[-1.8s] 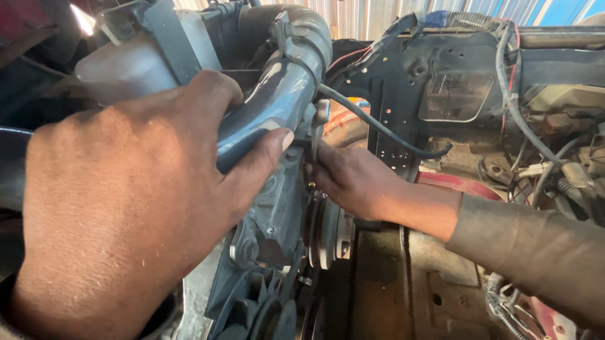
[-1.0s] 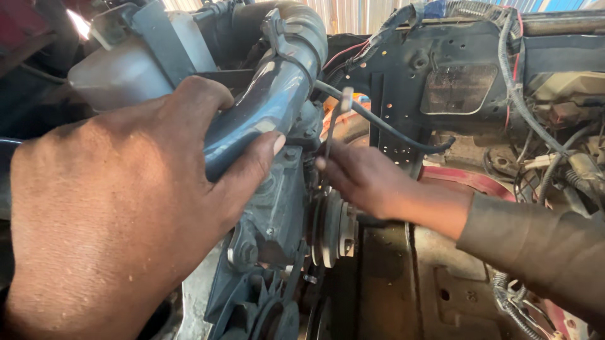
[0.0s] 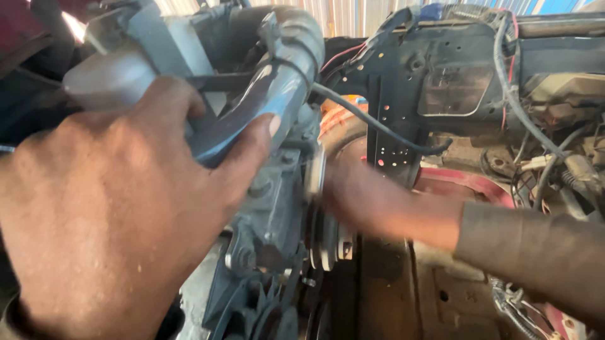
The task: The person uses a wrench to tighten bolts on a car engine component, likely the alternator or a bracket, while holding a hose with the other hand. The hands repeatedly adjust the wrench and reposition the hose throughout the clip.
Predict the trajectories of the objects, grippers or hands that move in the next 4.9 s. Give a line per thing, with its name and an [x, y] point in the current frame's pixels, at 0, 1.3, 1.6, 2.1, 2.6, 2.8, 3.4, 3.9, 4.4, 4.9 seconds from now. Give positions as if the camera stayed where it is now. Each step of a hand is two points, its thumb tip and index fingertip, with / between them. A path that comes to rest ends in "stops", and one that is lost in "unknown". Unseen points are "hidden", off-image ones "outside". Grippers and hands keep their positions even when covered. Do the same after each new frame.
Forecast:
steel combination wrench: [316, 179] [325, 135] [323, 183] [339, 228] [333, 135] [315, 137] [314, 251] [356, 157] [328, 139] [334, 234]
left hand: [248, 139]/[169, 128] [250, 142]/[176, 132] [251, 145]/[179, 124] [260, 140]/[184, 122] [260, 140]/[189, 120] [261, 136]/[190, 122] [267, 133]/[187, 134] stops
right hand: [311, 202]/[318, 189] [314, 164]/[311, 152] [314, 207]/[315, 194] [328, 226]/[337, 216] [317, 157]/[318, 156] [309, 169]/[307, 156] [321, 240]/[319, 221] [333, 182]/[339, 184] [321, 177]/[324, 171] [329, 225]/[332, 208]

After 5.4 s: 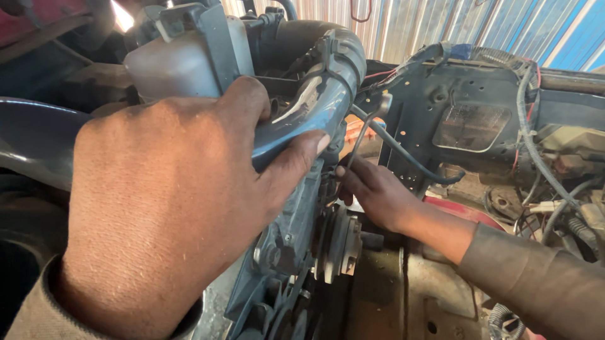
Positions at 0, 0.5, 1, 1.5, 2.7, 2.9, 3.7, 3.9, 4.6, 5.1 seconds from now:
steel combination wrench: [355, 148] [356, 140] [355, 138] [328, 274] [325, 277] [334, 259] [360, 141] [357, 135] [347, 201] [315, 74]
left hand: [301, 154]/[231, 126] [297, 155]/[229, 118] [301, 152]/[231, 133] [305, 145]/[233, 132] [301, 154]/[233, 131] [300, 153]/[234, 136] [285, 166]/[226, 126] [289, 167]/[226, 127] [388, 224]/[337, 140] [280, 173]/[269, 100]
right hand: [338, 170]/[341, 183] [346, 154]/[339, 170] [341, 163]/[337, 170] [333, 265]/[332, 248] [337, 268]/[325, 248] [338, 251]/[337, 230] [352, 154]/[339, 166] [342, 166]/[335, 168] [352, 212]/[343, 182] [368, 163]/[372, 145]

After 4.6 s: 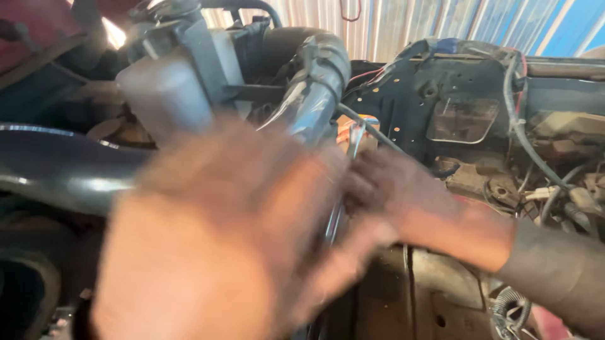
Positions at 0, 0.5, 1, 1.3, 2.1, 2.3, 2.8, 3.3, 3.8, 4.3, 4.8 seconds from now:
steel combination wrench: [340, 198] [297, 79] [257, 75] [270, 68] hidden hidden hidden [358, 214] [347, 275] [409, 303] outside
left hand: [374, 218]/[321, 140] [270, 175]/[254, 106] [235, 160]/[211, 94] [229, 164]/[192, 118] [336, 269]/[356, 230] [350, 285]/[375, 250] [365, 302]/[396, 273] [307, 276]/[329, 239] [325, 300]/[321, 271] [343, 273]/[327, 224] [301, 291]/[280, 222]
right hand: [349, 209]/[338, 181] [359, 160]/[361, 143] [318, 206]/[314, 202] [318, 212]/[315, 197] [436, 327]/[441, 320] outside [439, 335]/[431, 326] [387, 162]/[389, 166] [377, 264]/[379, 269] [419, 315]/[422, 309] [422, 321]/[423, 317]

